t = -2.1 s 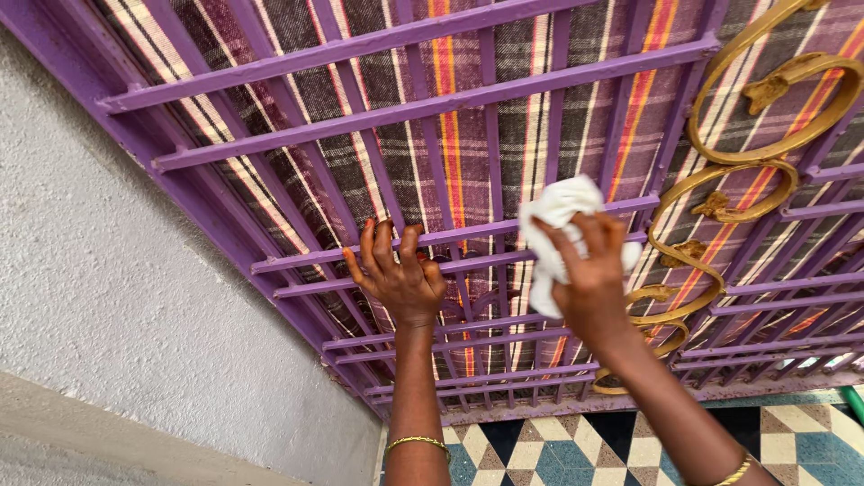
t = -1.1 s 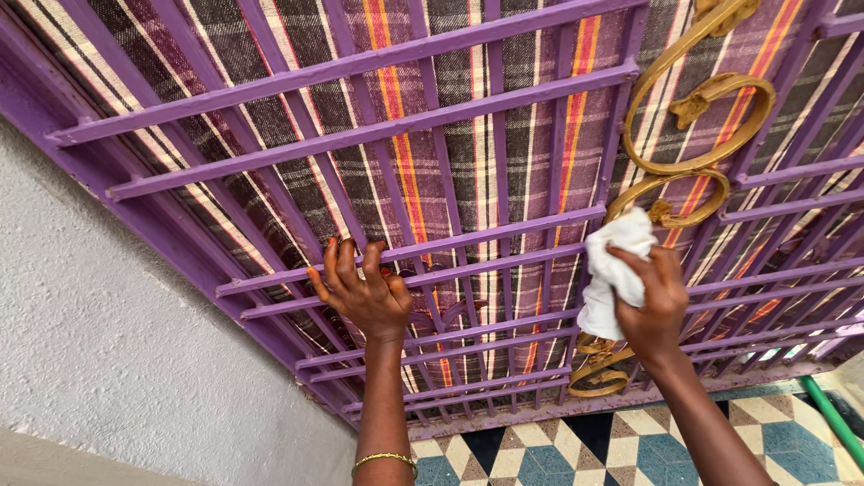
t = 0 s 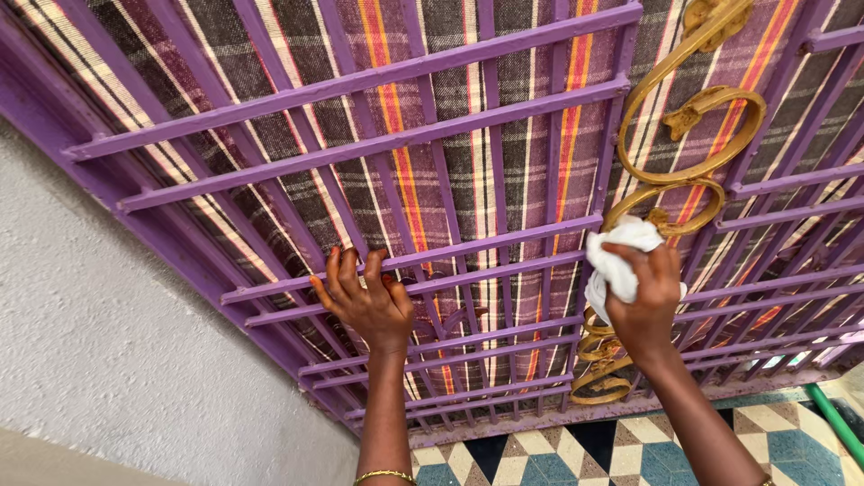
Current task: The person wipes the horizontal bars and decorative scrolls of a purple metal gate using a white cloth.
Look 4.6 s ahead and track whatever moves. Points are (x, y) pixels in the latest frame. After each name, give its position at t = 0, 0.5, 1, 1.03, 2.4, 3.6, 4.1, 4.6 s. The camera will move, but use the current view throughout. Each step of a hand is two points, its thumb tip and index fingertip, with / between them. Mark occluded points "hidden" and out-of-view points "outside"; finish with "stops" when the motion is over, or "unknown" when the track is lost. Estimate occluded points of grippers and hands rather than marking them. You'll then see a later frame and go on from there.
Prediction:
white cloth: (617, 266) (626, 199) (623, 180) (616, 188) (624, 224) (602, 211) (571, 214) (572, 190)
left hand: (383, 280)/(379, 257) (389, 278)/(380, 253) (393, 283)/(377, 256) (393, 282)/(376, 256) (479, 246)/(468, 246) (484, 247)/(468, 242) stops
right hand: (610, 266)/(612, 240) (623, 183)/(627, 156) (608, 201)/(595, 165) (607, 211)/(594, 173) (620, 242)/(616, 206) (596, 217)/(593, 186) (564, 228)/(549, 199) (574, 197)/(551, 168)

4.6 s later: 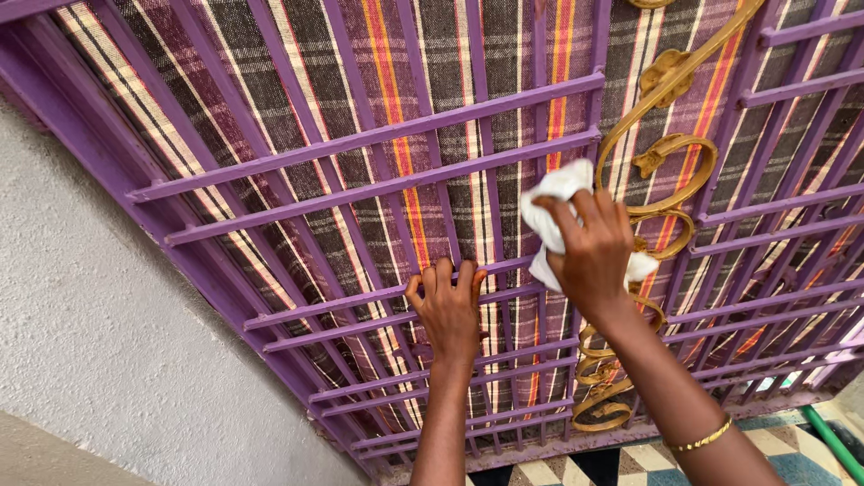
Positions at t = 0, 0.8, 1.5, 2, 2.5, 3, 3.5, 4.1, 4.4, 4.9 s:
white cloth: (559, 219) (556, 249) (556, 210) (555, 249) (554, 225) (535, 278) (563, 276) (509, 283) (512, 284) (538, 279)
left hand: (488, 273)/(469, 271) (485, 272)/(469, 269) (487, 274)/(470, 267) (488, 275)/(473, 266) (486, 273)/(471, 263) (485, 272)/(468, 261) (474, 267)/(467, 261) (453, 284)/(464, 256) (427, 292)/(449, 266) (425, 293)/(420, 270)
right hand: (561, 225)/(540, 201) (559, 267)/(536, 241) (556, 209)/(539, 187) (551, 259)/(537, 235) (558, 232)/(540, 209) (524, 290)/(520, 266) (560, 280)/(557, 254) (504, 287)/(502, 257) (511, 285)/(506, 259) (539, 274)/(540, 252)

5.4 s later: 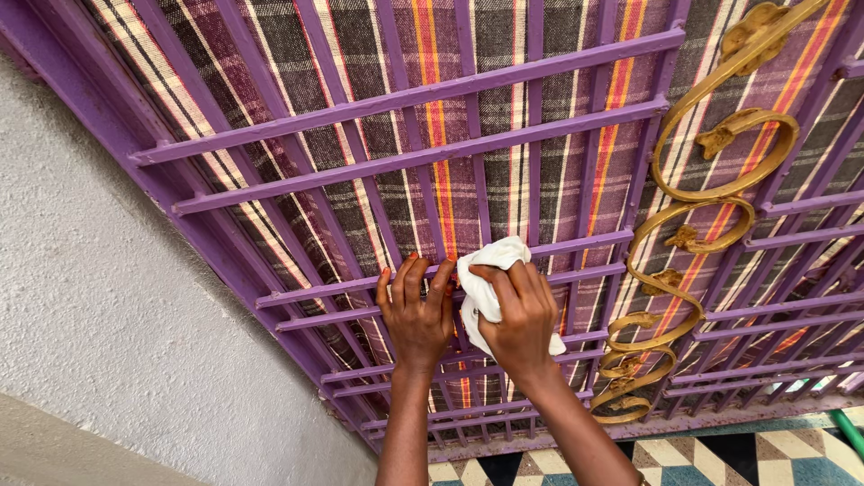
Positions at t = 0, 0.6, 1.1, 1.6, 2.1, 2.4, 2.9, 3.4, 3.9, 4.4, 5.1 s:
white cloth: (489, 288) (598, 276) (480, 293) (581, 282) (529, 288) (469, 290) (508, 295) (611, 282) (525, 292) (476, 295) (599, 279)
left hand: (447, 285)/(448, 260) (450, 283)/(441, 266) (453, 287)/(438, 270) (453, 286)/(438, 271) (453, 287)/(437, 273) (448, 294)/(434, 272) (455, 291)/(438, 275) (456, 290)/(438, 276) (454, 290)/(437, 276) (450, 286)/(431, 269) (452, 284)/(433, 269)
right hand: (486, 299)/(478, 268) (594, 264)/(605, 244) (479, 302)/(471, 271) (596, 281)/(595, 243) (532, 295)/(528, 260) (465, 306)/(454, 269) (511, 305)/(509, 264) (614, 273)/(618, 241) (525, 304)/(523, 263) (478, 305)/(474, 268) (606, 275)/(608, 238)

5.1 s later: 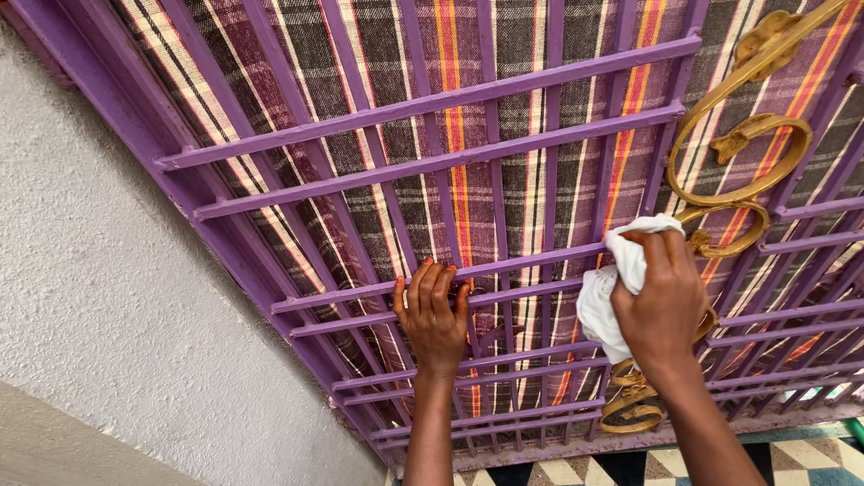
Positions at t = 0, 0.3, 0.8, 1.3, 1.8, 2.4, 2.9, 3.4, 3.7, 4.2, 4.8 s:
white cloth: (618, 277) (548, 285) (492, 302) (609, 308) (557, 311) (541, 318) (618, 302) (489, 320) (493, 324) (592, 310) (561, 327)
left hand: (469, 285)/(450, 270) (468, 284)/(450, 269) (465, 285)/(452, 268) (466, 284)/(452, 269) (465, 284)/(451, 272) (468, 287)/(453, 273) (467, 285)/(452, 272) (452, 287)/(452, 268) (454, 288)/(453, 269) (454, 290)/(455, 272) (487, 297)/(453, 273)
right hand: (624, 273)/(627, 236) (544, 290)/(548, 261) (490, 328)/(480, 298) (604, 312)/(602, 288) (548, 319)/(545, 279) (534, 325)/(527, 291) (621, 301)/(621, 266) (484, 332)/(472, 297) (492, 335)/(476, 300) (595, 317)/(586, 280) (565, 334)/(554, 303)

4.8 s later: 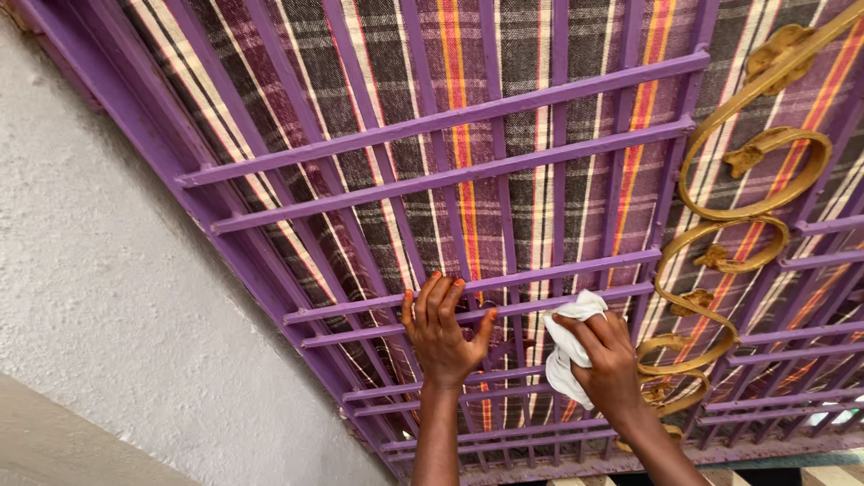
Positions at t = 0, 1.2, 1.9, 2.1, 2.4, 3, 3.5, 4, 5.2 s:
white cloth: (570, 343) (566, 370) (554, 340) (556, 363) (559, 373) (586, 354) (590, 367) (591, 342) (591, 362)
right hand: (573, 349)/(563, 318) (565, 386)/(552, 354) (542, 340)/(547, 314) (556, 368)/(544, 337) (571, 382)/(551, 353) (593, 345)/(593, 322) (597, 377)/(586, 342) (597, 338)/(587, 310) (595, 364)/(582, 331)

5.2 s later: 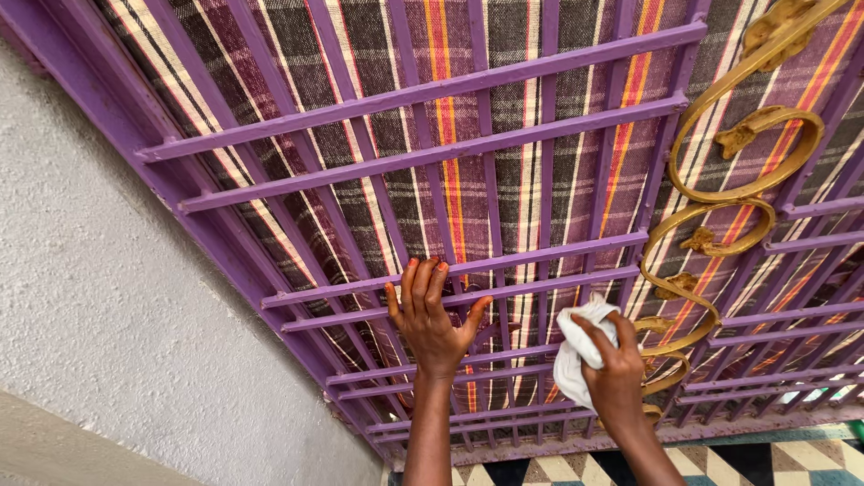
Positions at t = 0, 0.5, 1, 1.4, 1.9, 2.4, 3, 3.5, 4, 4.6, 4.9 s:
white cloth: (581, 348) (621, 323) (618, 355) (623, 332) (613, 364) (553, 375) (566, 376) (544, 383) (514, 377) (551, 373) (662, 314)
left hand: (493, 300)/(444, 269) (495, 303)/(444, 270) (496, 302)/(445, 269) (496, 303)/(446, 271) (498, 303)/(446, 269) (494, 301)/(444, 269) (491, 310)/(447, 277) (486, 369)/(463, 339) (474, 382)/(460, 349) (479, 373)/(460, 347) (547, 364)/(538, 343)
right hand: (585, 350)/(572, 318) (620, 315)/(624, 286) (620, 358)/(617, 325) (625, 327)/(624, 295) (616, 369)/(609, 334) (551, 380)/(539, 347) (573, 385)/(558, 344) (545, 390)/(538, 355) (523, 393)/(506, 345) (558, 383)/(544, 349) (665, 313)/(667, 290)

